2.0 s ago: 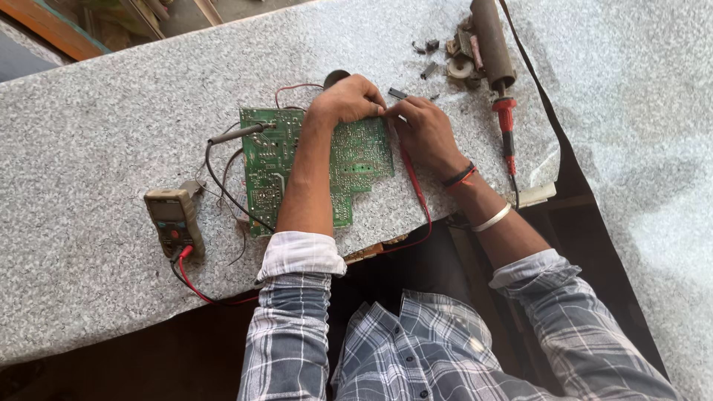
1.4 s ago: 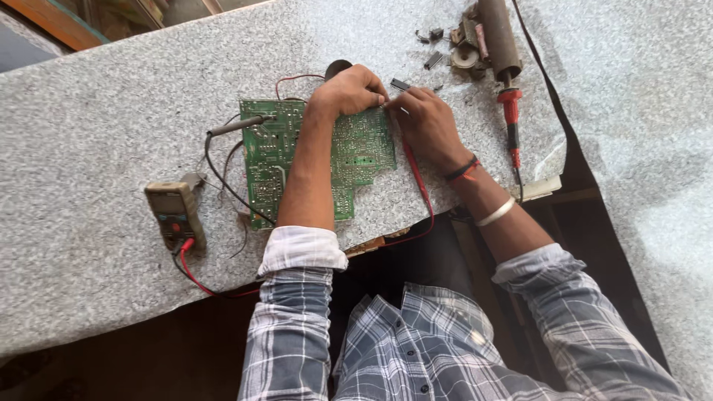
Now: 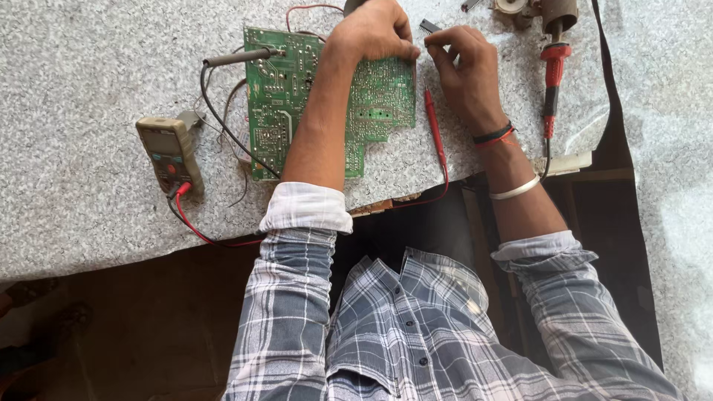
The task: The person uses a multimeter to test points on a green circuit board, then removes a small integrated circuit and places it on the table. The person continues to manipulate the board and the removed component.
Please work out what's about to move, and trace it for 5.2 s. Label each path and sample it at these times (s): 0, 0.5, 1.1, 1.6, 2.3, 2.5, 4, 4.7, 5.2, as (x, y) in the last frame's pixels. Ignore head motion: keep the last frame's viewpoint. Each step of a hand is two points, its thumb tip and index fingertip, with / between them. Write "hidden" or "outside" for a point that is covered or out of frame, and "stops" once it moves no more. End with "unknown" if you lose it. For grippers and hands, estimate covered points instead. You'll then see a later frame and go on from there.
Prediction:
tiny electronic component: (419, 53) (414, 52) (413, 52) (410, 46) (405, 47) (408, 47) (410, 45) (405, 46) (401, 47)
left hand: (416, 55)/(405, 47) (410, 56)/(408, 46) (412, 56)/(411, 48) (408, 37)/(421, 38) (406, 38)/(414, 45) (406, 40)/(417, 47) (413, 36)/(419, 41) (395, 28)/(404, 40) (393, 28)/(398, 40)
right hand: (430, 47)/(430, 42) (424, 58)/(423, 54) (425, 58)/(423, 57) (423, 53)/(421, 48) (416, 55)/(414, 53) (417, 57)/(416, 54) (420, 48)/(418, 41) (413, 49)/(415, 46) (410, 53)/(411, 49)

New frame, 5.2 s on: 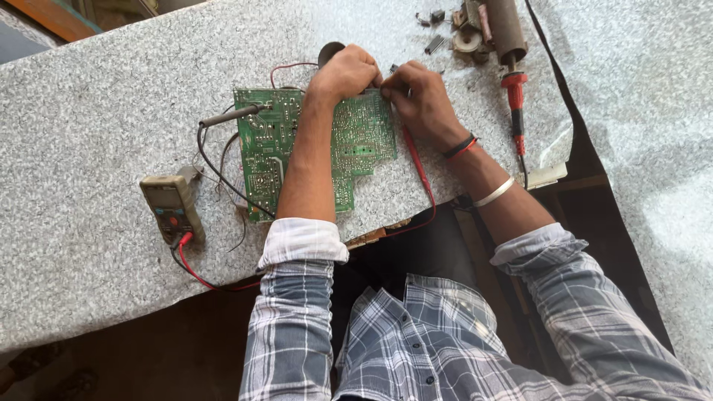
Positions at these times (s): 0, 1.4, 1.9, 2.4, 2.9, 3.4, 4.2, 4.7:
left hand: (370, 73)/(376, 83) (356, 91)/(356, 97) (355, 91)/(356, 97) (356, 90)/(354, 98) (355, 83)/(358, 95) (369, 54)/(364, 79) (387, 46)/(386, 71) (378, 64)/(384, 73)
right hand: (387, 93)/(388, 89) (373, 99)/(372, 93) (370, 100)/(370, 93) (371, 100)/(370, 90) (372, 96)/(372, 88) (381, 97)/(381, 90) (390, 90)/(393, 85) (390, 92)/(389, 86)

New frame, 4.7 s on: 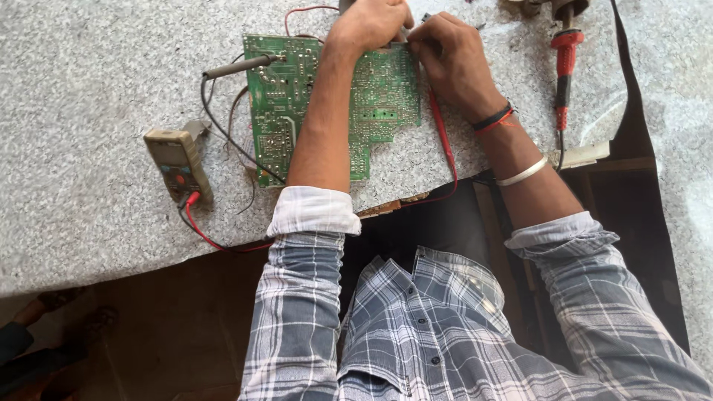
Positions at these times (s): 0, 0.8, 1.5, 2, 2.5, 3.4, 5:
left hand: (406, 12)/(412, 23) outside/(412, 17) (413, 19)/(412, 23) (415, 9)/(415, 29) (408, 12)/(411, 23) (412, 20)/(415, 34) unknown
right hand: (418, 45)/(417, 39) (412, 50)/(414, 46) (422, 48)/(425, 53) (414, 47)/(424, 48) (414, 48)/(414, 46) (417, 46)/(410, 42) (408, 45)/(402, 39)

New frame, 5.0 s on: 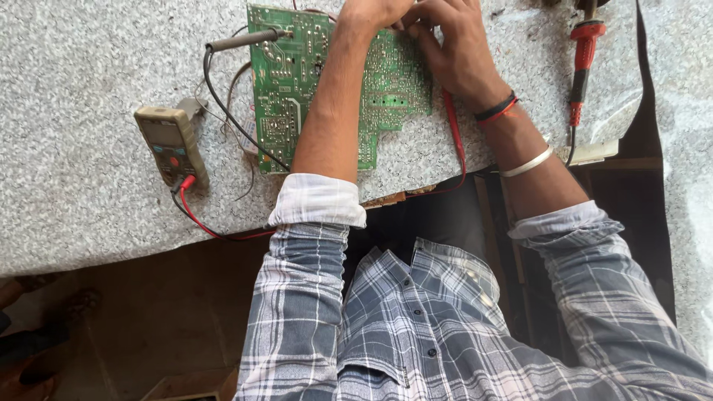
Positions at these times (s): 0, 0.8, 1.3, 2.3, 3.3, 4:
right hand: (417, 28)/(411, 20) (413, 29)/(405, 19) (418, 26)/(408, 17) (429, 9)/outside (426, 22)/(423, 14) (418, 27)/(419, 23)

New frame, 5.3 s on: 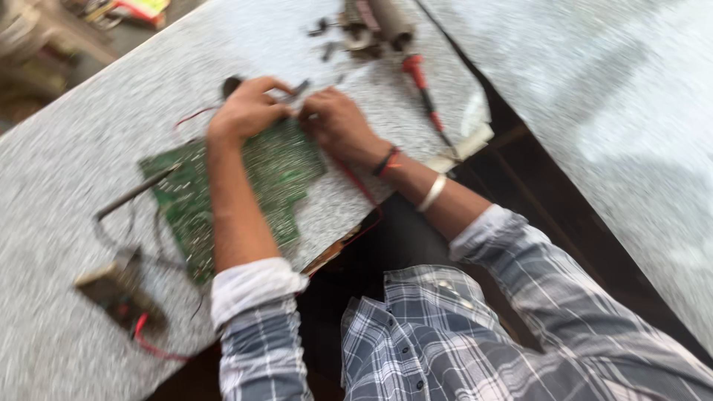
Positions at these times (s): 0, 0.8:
left hand: (288, 112)/(289, 96) (281, 112)/(271, 116)
right hand: (304, 125)/(306, 122) (284, 125)/(284, 117)

